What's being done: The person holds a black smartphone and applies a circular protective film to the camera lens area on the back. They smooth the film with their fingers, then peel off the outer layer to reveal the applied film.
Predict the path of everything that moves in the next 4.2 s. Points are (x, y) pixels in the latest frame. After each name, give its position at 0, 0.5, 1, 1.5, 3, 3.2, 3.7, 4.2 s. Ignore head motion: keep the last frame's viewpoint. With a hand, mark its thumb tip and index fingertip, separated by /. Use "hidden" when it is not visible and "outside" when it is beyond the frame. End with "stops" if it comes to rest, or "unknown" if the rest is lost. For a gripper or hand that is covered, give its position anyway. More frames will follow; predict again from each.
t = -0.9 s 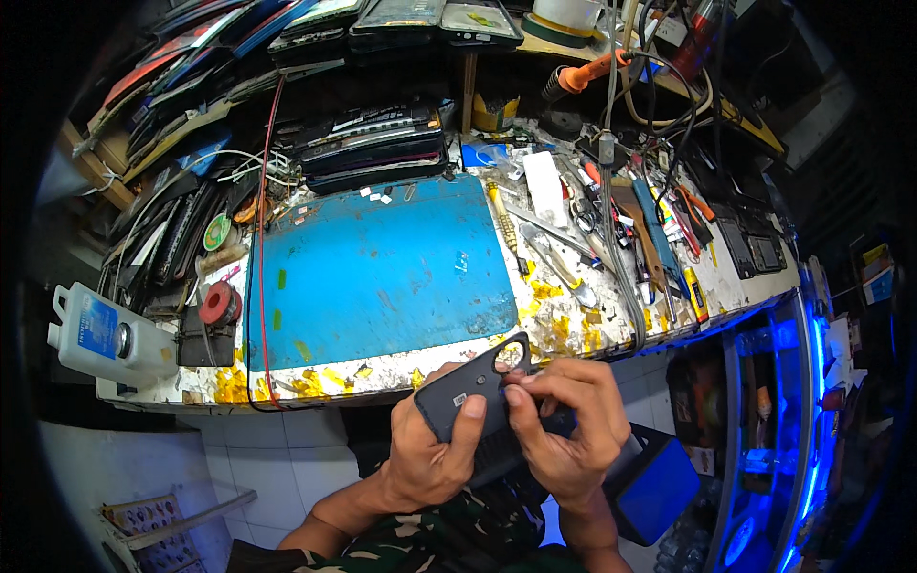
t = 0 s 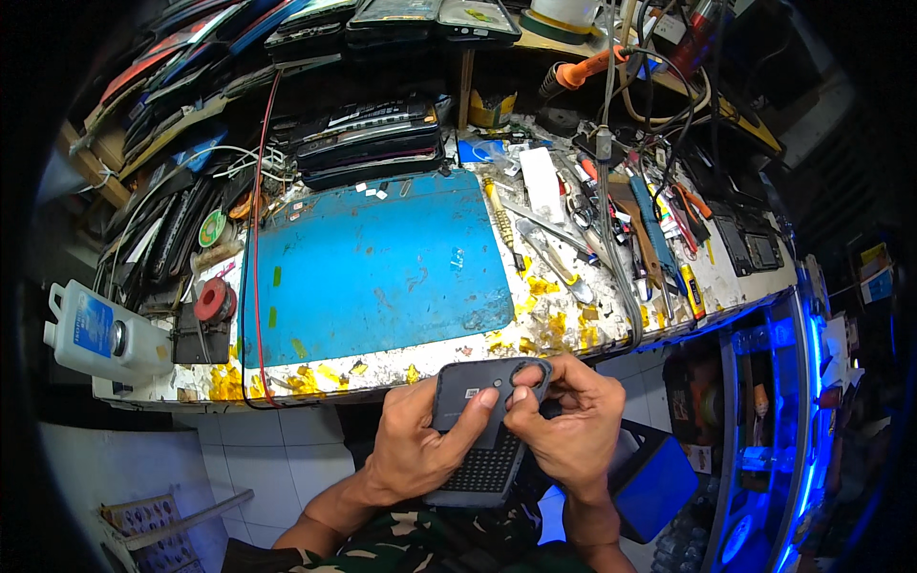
dark gray smartphone back cover: (484, 430) (483, 429) (486, 430) (483, 421) (470, 405) (473, 411) (488, 420) (484, 407)
left hand: (491, 398)/(486, 386) (491, 398)/(484, 385) (494, 400)/(491, 388) (490, 388)/(487, 382) (485, 405)/(467, 393) (485, 409)/(471, 397) (497, 415)/(488, 401) (491, 400)/(479, 398)
right hand: (511, 390)/(517, 383) (507, 391)/(515, 381) (523, 393)/(521, 380) (522, 396)/(526, 375) (490, 398)/(499, 387) (487, 398)/(490, 394) (502, 405)/(503, 399) (498, 393)/(503, 386)

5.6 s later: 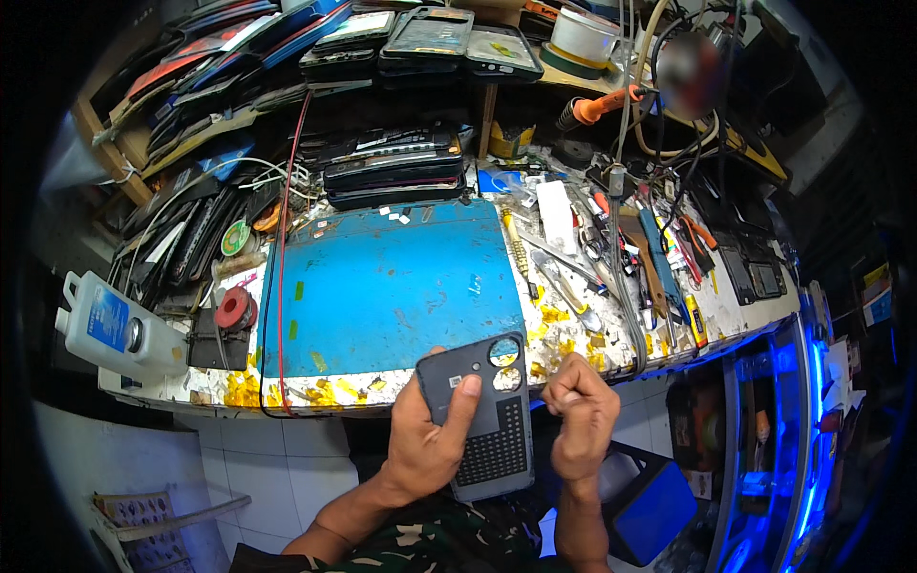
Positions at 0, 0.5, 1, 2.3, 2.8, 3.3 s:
dark gray smartphone back cover: (484, 418) (487, 424) (514, 442) (491, 430) (459, 389) (466, 396)
left hand: (473, 380)/(474, 370) (477, 386)/(482, 369) (512, 408)/(511, 395) (474, 385)/(481, 368) (430, 347)/(433, 326) (450, 371)/(443, 347)
right hand: (558, 386)/(558, 404) (531, 403)/(535, 386) (549, 398)/(547, 404) (599, 369)/(585, 373) (523, 420)/(524, 408) (533, 401)/(536, 400)

